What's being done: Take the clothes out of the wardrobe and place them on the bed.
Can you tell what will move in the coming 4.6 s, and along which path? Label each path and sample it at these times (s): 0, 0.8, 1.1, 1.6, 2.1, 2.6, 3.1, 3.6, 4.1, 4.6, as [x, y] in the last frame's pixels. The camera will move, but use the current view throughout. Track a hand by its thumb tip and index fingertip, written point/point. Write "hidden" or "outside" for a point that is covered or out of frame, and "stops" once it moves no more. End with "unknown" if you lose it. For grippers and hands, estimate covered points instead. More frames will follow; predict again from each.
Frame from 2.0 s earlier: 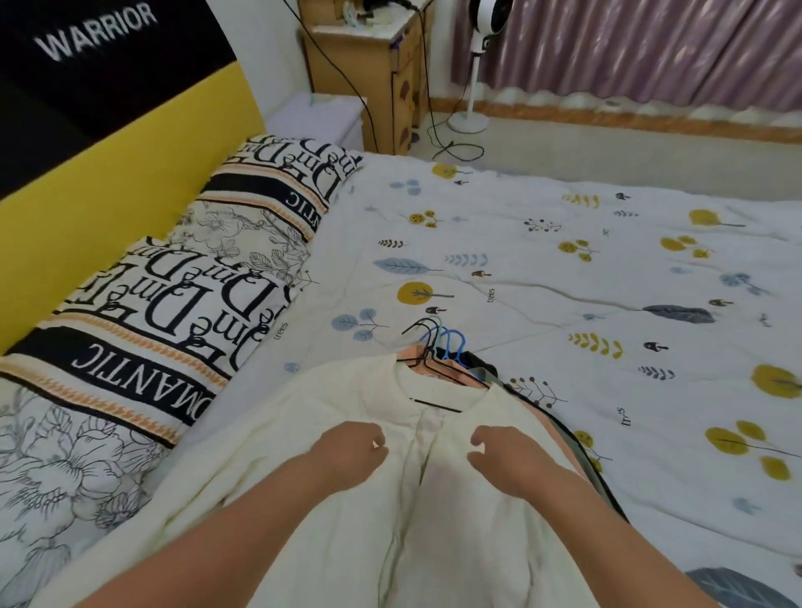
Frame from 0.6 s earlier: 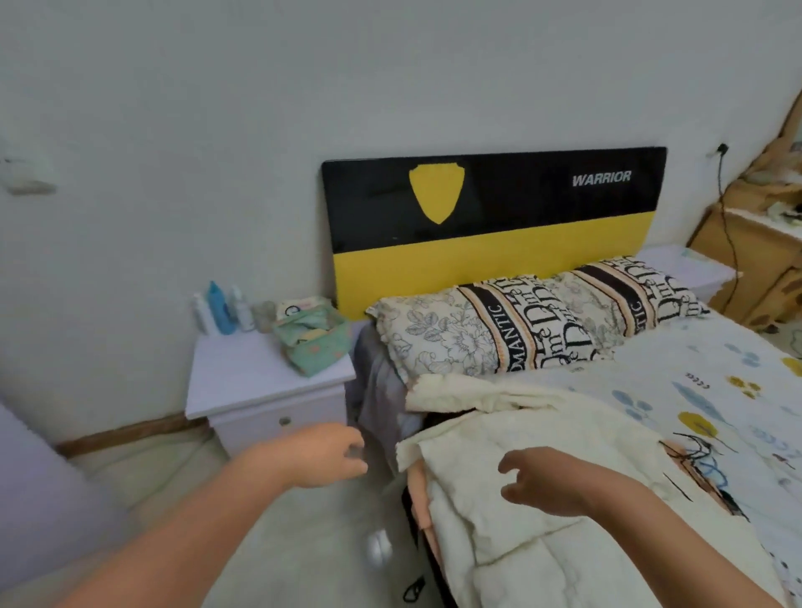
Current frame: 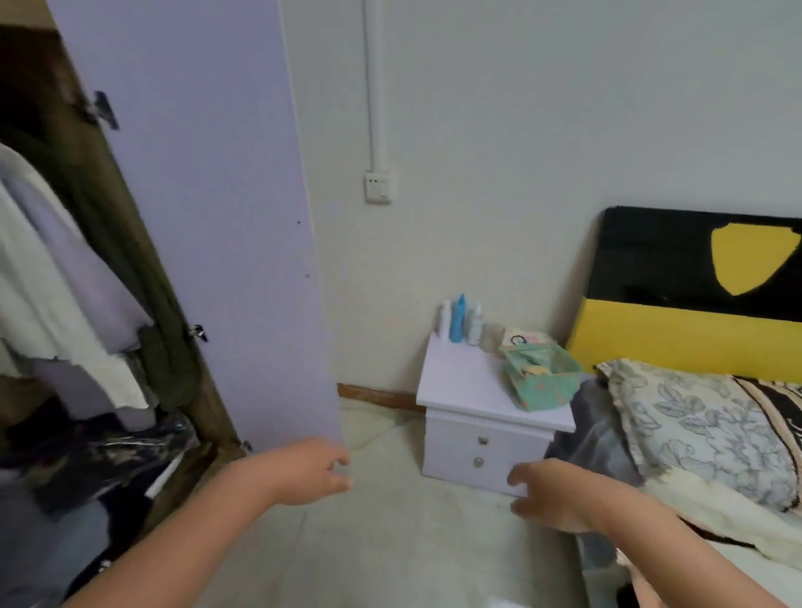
cream ruffled knit top on black hanger: [38, 288] [38, 288] [38, 288] [38, 288] [44, 293] [18, 268] [113, 311] [234, 340] [281, 346] [359, 373]
left hand: [354, 474]/[352, 451] [69, 397]/[73, 396] [45, 344]/[45, 343] outside outside outside outside [73, 214]/[62, 239] [177, 203]/[162, 224] [311, 219]/[289, 233]
right hand: [509, 498]/[503, 475] [192, 354]/[189, 347] [140, 291]/[137, 292] outside outside outside [31, 175]/outside [213, 205]/[184, 193] [301, 220]/[317, 223] [430, 275]/[434, 298]

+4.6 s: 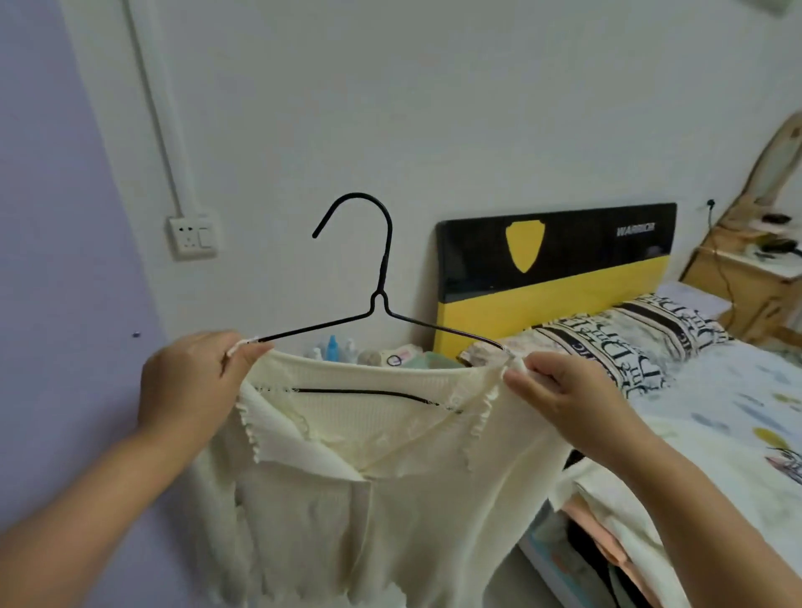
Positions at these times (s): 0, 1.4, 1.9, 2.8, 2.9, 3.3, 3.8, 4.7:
cream ruffled knit top on black hanger: [366, 516] outside outside [757, 559] [752, 558] [748, 554] [722, 537] [722, 537]
left hand: [264, 341]/[218, 376] outside outside [751, 489]/[722, 486] [754, 483]/[720, 488] [746, 485]/[733, 467] [780, 446]/[765, 446] [689, 408]/[668, 401]
right hand: [502, 370]/[545, 402] outside outside outside outside outside outside outside

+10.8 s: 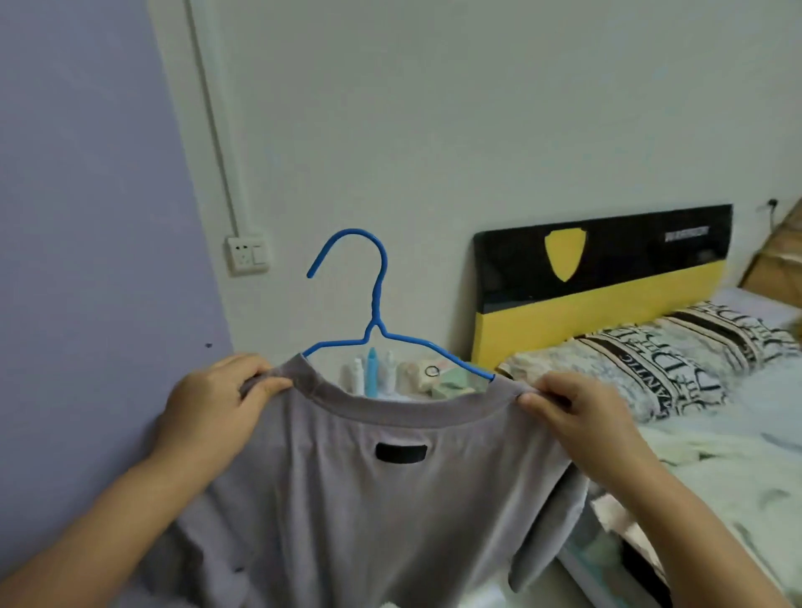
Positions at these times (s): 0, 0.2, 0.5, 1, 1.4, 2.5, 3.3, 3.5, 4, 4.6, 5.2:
lavender T-shirt on blue hanger: [388, 527] [481, 538] [672, 564] outside outside outside outside [791, 591] stops
left hand: [284, 380]/[269, 387] [401, 373]/[390, 378] [596, 375]/[581, 376] outside outside outside outside outside outside outside/[787, 399] [732, 461]/[697, 447]
right hand: [516, 398]/[540, 421] [638, 430]/[658, 452] outside outside outside outside outside outside outside outside outside

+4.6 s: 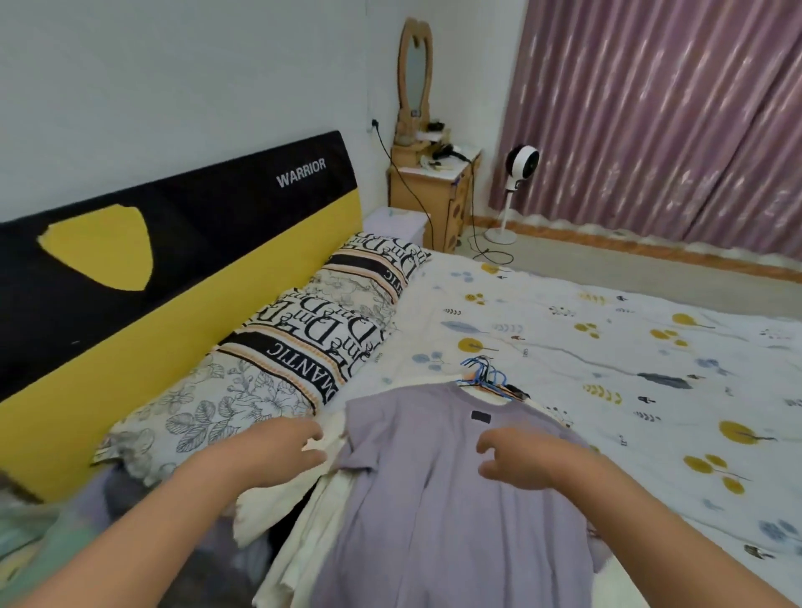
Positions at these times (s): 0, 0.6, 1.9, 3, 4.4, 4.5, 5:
left hand: [329, 446]/[328, 428] outside unknown
right hand: [473, 457]/[470, 438] outside/[314, 563] unknown

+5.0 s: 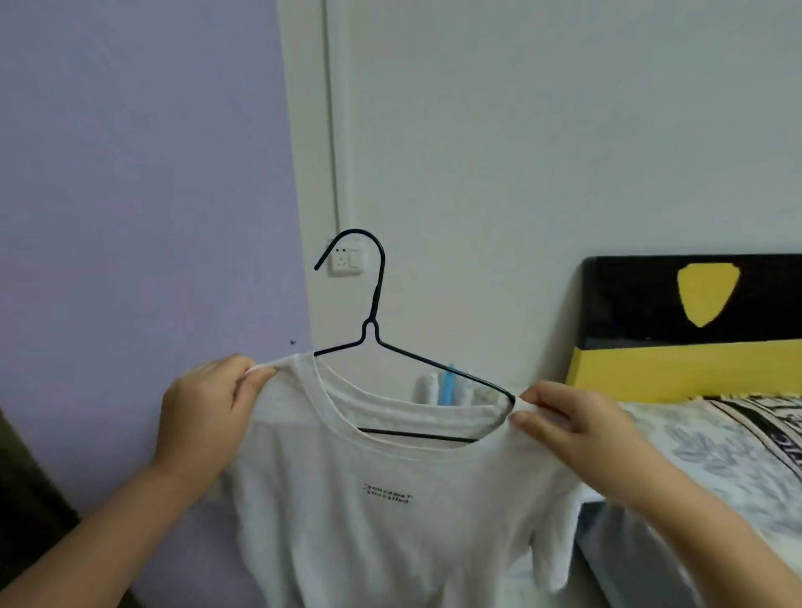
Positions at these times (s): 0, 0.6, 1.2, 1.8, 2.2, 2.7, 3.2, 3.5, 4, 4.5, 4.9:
white printed T-shirt on black hanger: [391, 520] outside outside outside outside outside outside outside stops
left hand: [265, 364]/[241, 396] [667, 422]/[628, 439] outside outside outside outside outside outside outside outside outside
right hand: [505, 414]/[516, 425] outside unknown

